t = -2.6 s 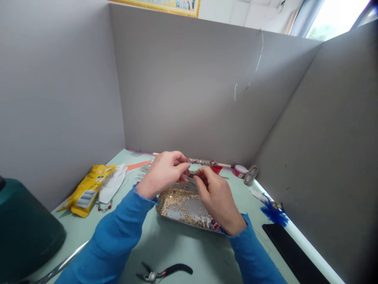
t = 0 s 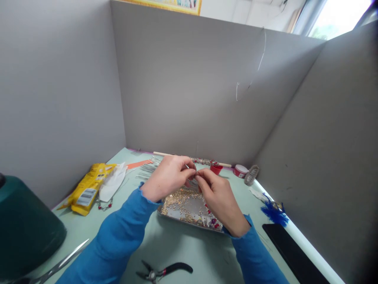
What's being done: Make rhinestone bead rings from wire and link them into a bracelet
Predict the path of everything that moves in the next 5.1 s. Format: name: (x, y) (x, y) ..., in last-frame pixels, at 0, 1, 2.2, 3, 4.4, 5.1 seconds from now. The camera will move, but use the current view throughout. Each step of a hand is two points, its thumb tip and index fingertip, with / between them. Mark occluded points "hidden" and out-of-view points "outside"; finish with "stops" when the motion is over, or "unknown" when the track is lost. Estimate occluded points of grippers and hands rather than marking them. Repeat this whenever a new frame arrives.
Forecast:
thin wire with rhinestone bead ring: (197, 172) (199, 175) (195, 166) (193, 166) (197, 164) (199, 163)
left hand: (196, 171)/(197, 176) (196, 173)/(200, 178) (188, 167)/(193, 170) (190, 162)/(193, 159) (198, 163)/(197, 166) (200, 163)/(198, 165)
right hand: (199, 176)/(195, 183) (198, 178)/(195, 183) (207, 171)/(201, 170) (201, 171)/(197, 174) (218, 163)/(212, 161) (214, 164)/(209, 165)

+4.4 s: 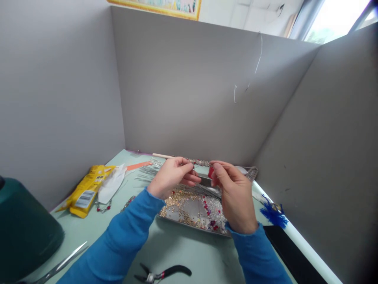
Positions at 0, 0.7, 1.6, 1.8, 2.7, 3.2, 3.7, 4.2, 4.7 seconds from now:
thin wire with rhinestone bead ring: (196, 166) (197, 165) (202, 169) (204, 178) (207, 219) (207, 165) (195, 157) (193, 155) (192, 154)
left hand: (196, 165)/(196, 168) (199, 165)/(197, 167) (204, 173)/(204, 173) (205, 184)/(205, 186) (214, 219)/(206, 223) (211, 169)/(208, 169) (197, 162)/(196, 161) (194, 160)/(194, 160) (192, 157)/(192, 157)
right hand: (217, 165)/(211, 163) (213, 166)/(207, 166) (213, 169)/(206, 171) (213, 172)/(207, 177) (286, 261)/(293, 240) (288, 263)/(302, 247) (291, 271)/(299, 248) outside/(305, 274) outside

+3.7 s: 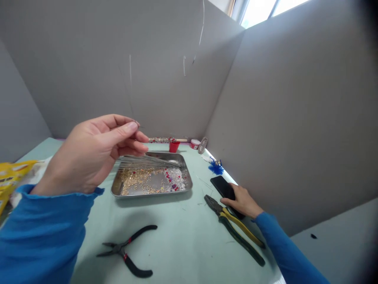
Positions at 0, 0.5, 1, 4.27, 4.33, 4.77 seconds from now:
thin wire with rhinestone bead ring: (138, 124) (135, 122) (132, 120) (173, 195) (173, 196) (171, 201)
left hand: (140, 128)/(140, 129) (136, 127)/(137, 128) (131, 123)/(134, 125) (176, 200)/(172, 200) (178, 200)/(172, 201) (174, 202)/(170, 204)
right hand: (223, 197)/(228, 183) (231, 200)/(230, 195) (229, 220)/(226, 215) (247, 262)/(238, 265) (248, 263)/(239, 265) (247, 267)/(237, 265)

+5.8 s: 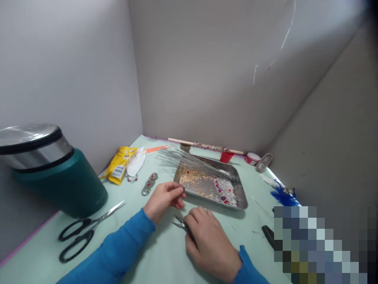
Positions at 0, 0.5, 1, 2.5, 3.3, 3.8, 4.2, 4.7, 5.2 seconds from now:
thin wire with rhinestone bead ring: (184, 189) (205, 202) (203, 203) (205, 202) (203, 200) (203, 204) (204, 204) (205, 205) (196, 191)
left hand: (187, 188)/(184, 191) (205, 204)/(204, 203) (206, 204)/(204, 209) (206, 202)/(205, 207) (206, 198)/(203, 203) (205, 201)/(202, 202) (206, 203)/(201, 204) (208, 204)/(202, 203) (199, 189)/(195, 192)
right hand: (188, 234)/(186, 232) (207, 202)/(206, 201) (206, 204)/(204, 206) (210, 200)/(209, 202) (208, 202)/(206, 203) (205, 203)/(204, 207) (208, 201)/(206, 205) (209, 202)/(206, 204) (195, 221)/(197, 216)

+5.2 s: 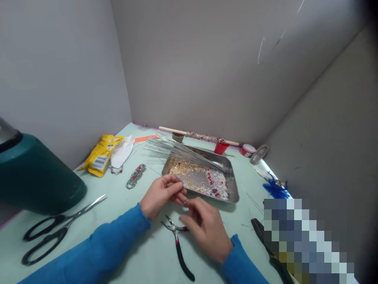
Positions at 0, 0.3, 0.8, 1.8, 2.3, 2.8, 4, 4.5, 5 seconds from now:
thin wire with rhinestone bead ring: (184, 185) (177, 175) (177, 176) (186, 187) (184, 185) (186, 187) (192, 198) stops
small black and red needle-nose pliers: (179, 234) (180, 232) (190, 212) (191, 216) (187, 231) (184, 251) stops
left hand: (187, 183)/(183, 186) (179, 173)/(176, 175) (179, 174)/(177, 176) (190, 186)/(185, 188) (186, 182)/(183, 185) (190, 186)/(186, 190) (194, 192)/(189, 197) (197, 195)/(194, 197) (196, 196)/(190, 198)
right hand: (181, 218)/(184, 211) (183, 247)/(178, 235) (202, 201)/(189, 202) (190, 203)/(176, 230) (174, 237)/(184, 225) (180, 283)/(180, 234) (197, 197)/(195, 201) (200, 197)/(199, 201) (196, 200)/(193, 203)

